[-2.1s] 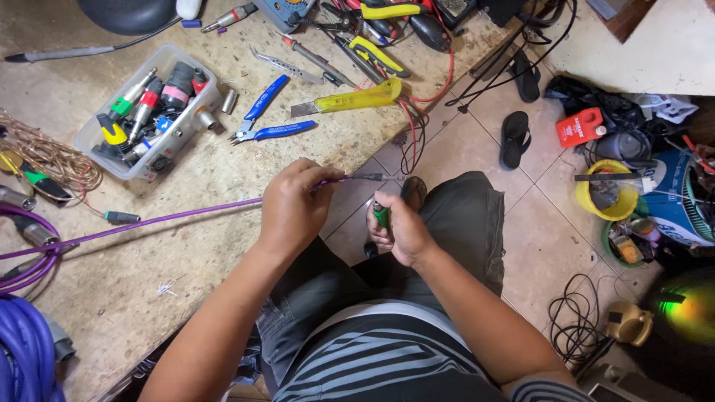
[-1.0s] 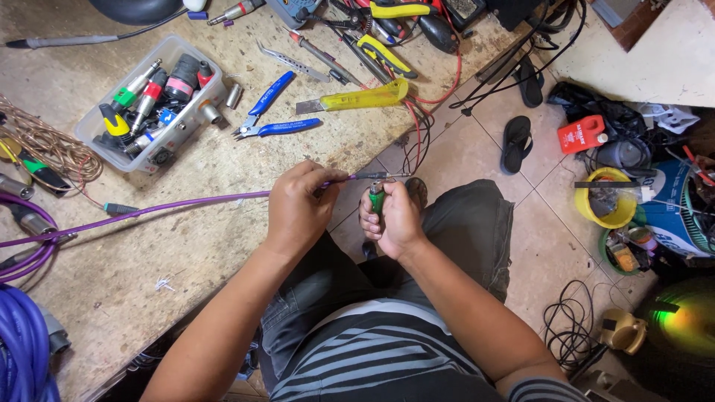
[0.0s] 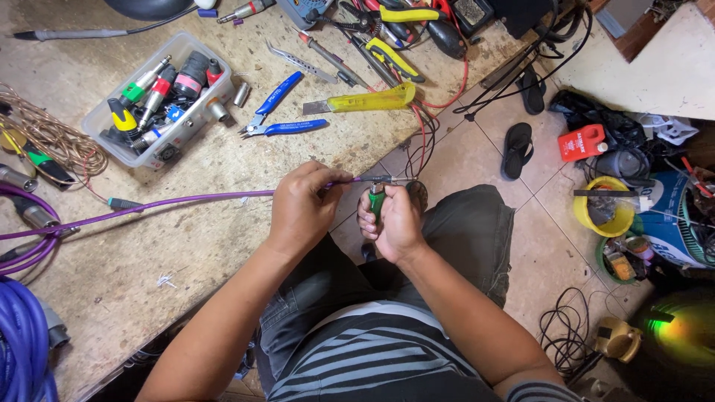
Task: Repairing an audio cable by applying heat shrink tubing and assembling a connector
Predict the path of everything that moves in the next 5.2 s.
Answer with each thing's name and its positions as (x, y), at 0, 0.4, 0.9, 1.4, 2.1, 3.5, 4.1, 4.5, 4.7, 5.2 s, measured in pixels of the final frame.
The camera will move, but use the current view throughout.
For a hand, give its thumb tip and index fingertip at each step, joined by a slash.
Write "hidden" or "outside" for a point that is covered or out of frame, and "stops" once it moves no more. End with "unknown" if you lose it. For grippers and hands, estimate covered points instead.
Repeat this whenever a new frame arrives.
purple audio cable with jack plug: (201, 198) (204, 197) (210, 185) (210, 185) (236, 195) (308, 157) (312, 153) (305, 155) stops
green lighter: (377, 201) (377, 200) (380, 210) (386, 218) (461, 253) (433, 180) (433, 178) (436, 178) (438, 175) (441, 172)
left hand: (340, 187)/(350, 179) (342, 181)/(347, 174) (372, 194)/(364, 191) (380, 206)/(376, 204) (370, 168)/(367, 165) (423, 153)/(426, 146) stops
right hand: (385, 183)/(365, 204) (389, 180)/(364, 200) (380, 234)/(363, 203) (378, 237)/(373, 202) (451, 250)/(449, 241) (444, 162)/(427, 188) (443, 160)/(423, 184) (446, 159)/(426, 182) (449, 152)/(426, 178) (454, 150)/(430, 176)

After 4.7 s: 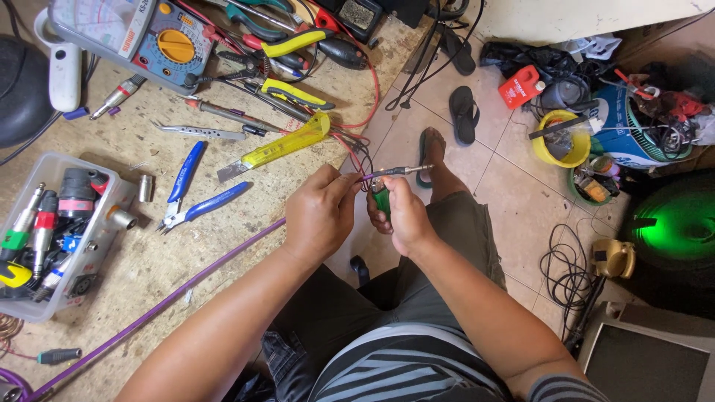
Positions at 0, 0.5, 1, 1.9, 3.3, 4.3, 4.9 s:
purple audio cable with jack plug: (207, 271) (208, 269) (217, 264) (212, 268) (155, 350) stops
green lighter: (381, 198) (384, 193) (398, 187) (386, 198) (397, 210) (385, 200) (398, 193)
right hand: (384, 172)/(372, 204) (389, 168)/(375, 200) (405, 163)/(387, 195) (394, 177)/(377, 206) (396, 184)/(390, 223) (390, 175)/(375, 205) (403, 168)/(386, 198)

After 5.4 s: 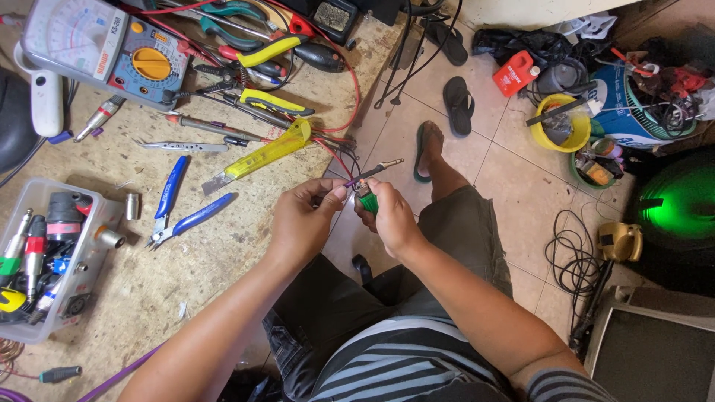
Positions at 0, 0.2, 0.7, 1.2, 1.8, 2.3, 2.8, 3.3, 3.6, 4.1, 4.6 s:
purple audio cable with jack plug: (132, 367) (134, 365) (134, 365) (143, 354) (143, 353) (147, 348) (154, 343) (154, 343) (137, 360) (131, 368) (133, 365)

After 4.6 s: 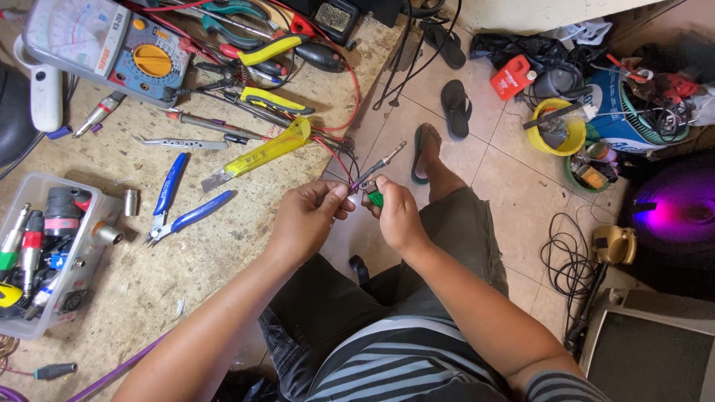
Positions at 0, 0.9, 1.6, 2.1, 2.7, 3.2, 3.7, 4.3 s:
purple audio cable with jack plug: (132, 361) (129, 364) (127, 364) (132, 361) (167, 333) (156, 342) (150, 348) (145, 353)
green lighter: (374, 198) (368, 203) (412, 182) (429, 166) (415, 148) (381, 199) (372, 196) (373, 199)
left hand: (342, 187)/(351, 193) (346, 187)/(344, 182) (356, 196)/(352, 186) (371, 217)/(371, 205) (363, 205)/(364, 195) (341, 185)/(342, 181) (345, 186)/(343, 181) (341, 183)/(336, 176)
right hand: (376, 175)/(362, 200) (369, 180)/(356, 210) (427, 157)/(405, 170) (403, 162)/(405, 167) (383, 147)/(395, 155) (374, 165)/(371, 206) (371, 163)/(367, 200) (373, 171)/(363, 205)

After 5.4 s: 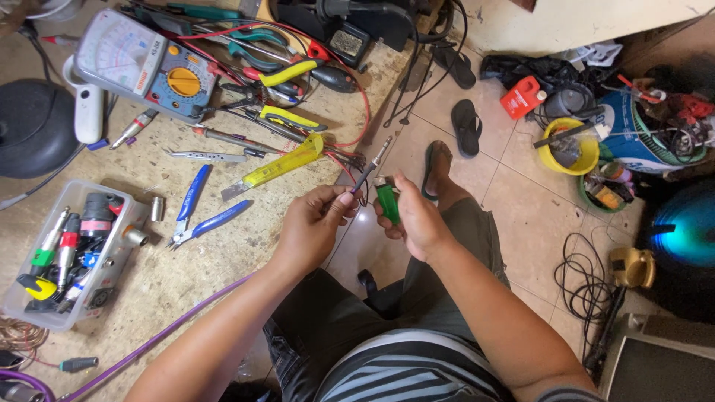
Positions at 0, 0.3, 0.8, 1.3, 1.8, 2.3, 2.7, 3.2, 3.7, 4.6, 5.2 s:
purple audio cable with jack plug: (184, 316) (149, 341) (101, 384) (120, 337) (81, 372) (75, 373) (77, 361) (79, 355) (92, 353) (90, 352) (85, 357)
green lighter: (388, 201) (366, 164) (263, 135) stops
small black connector sleeve: hidden hidden hidden (256, 154) (242, 198) (226, 248) (222, 249) (236, 156) (254, 154) (242, 255) (271, 200)
left hand: (349, 197)/(357, 192) (331, 199)/(340, 195) (266, 275)/(278, 260) (246, 227)/(257, 215) (235, 264)/(243, 259) (213, 267)/(212, 259) (205, 262)/(208, 259) (192, 263)/(180, 246) (203, 243)/(205, 234) (235, 260)/(231, 252) (203, 254)/(192, 240)
right hand: (392, 178)/(373, 190) (363, 167)/(363, 160) (293, 182)/(287, 168) (259, 163)/(242, 147) (238, 239)/(225, 233) (239, 243)/(230, 238) (234, 242)/(230, 239) (250, 159)/(237, 154) (263, 163)/(247, 154) (253, 264)/(245, 252) (267, 212)/(255, 201)

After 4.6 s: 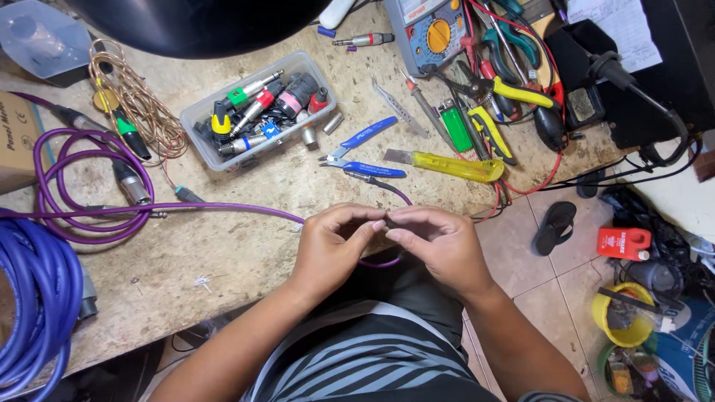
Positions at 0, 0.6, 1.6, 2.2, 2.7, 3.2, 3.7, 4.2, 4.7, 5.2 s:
purple audio cable with jack plug: (229, 207) (224, 208) (239, 205) (241, 206) (235, 205) (249, 206) (248, 208) (235, 206) (227, 209) (227, 209)
small black connector sleeve: (388, 222) (437, 194) (386, 196) (411, 202) (402, 215) (401, 218) (395, 218) (396, 221) (391, 224) (382, 222)
left hand: (381, 223)/(384, 215) (352, 193)/(354, 176) (386, 214)/(388, 200) (382, 204)/(388, 188) (393, 222)/(390, 207) (395, 225)/(392, 212) (391, 228)/(392, 213) (393, 231)/(394, 212) (389, 235)/(392, 216) (384, 231)/(383, 215)
right hand: (386, 235)/(389, 221) (426, 201)/(423, 184) (394, 206)/(392, 198) (414, 192)/(408, 190) (408, 205)/(409, 202) (403, 213)/(406, 210) (401, 216)/(401, 212) (405, 216)/(405, 210) (392, 226)/(393, 214) (381, 227)/(387, 215)

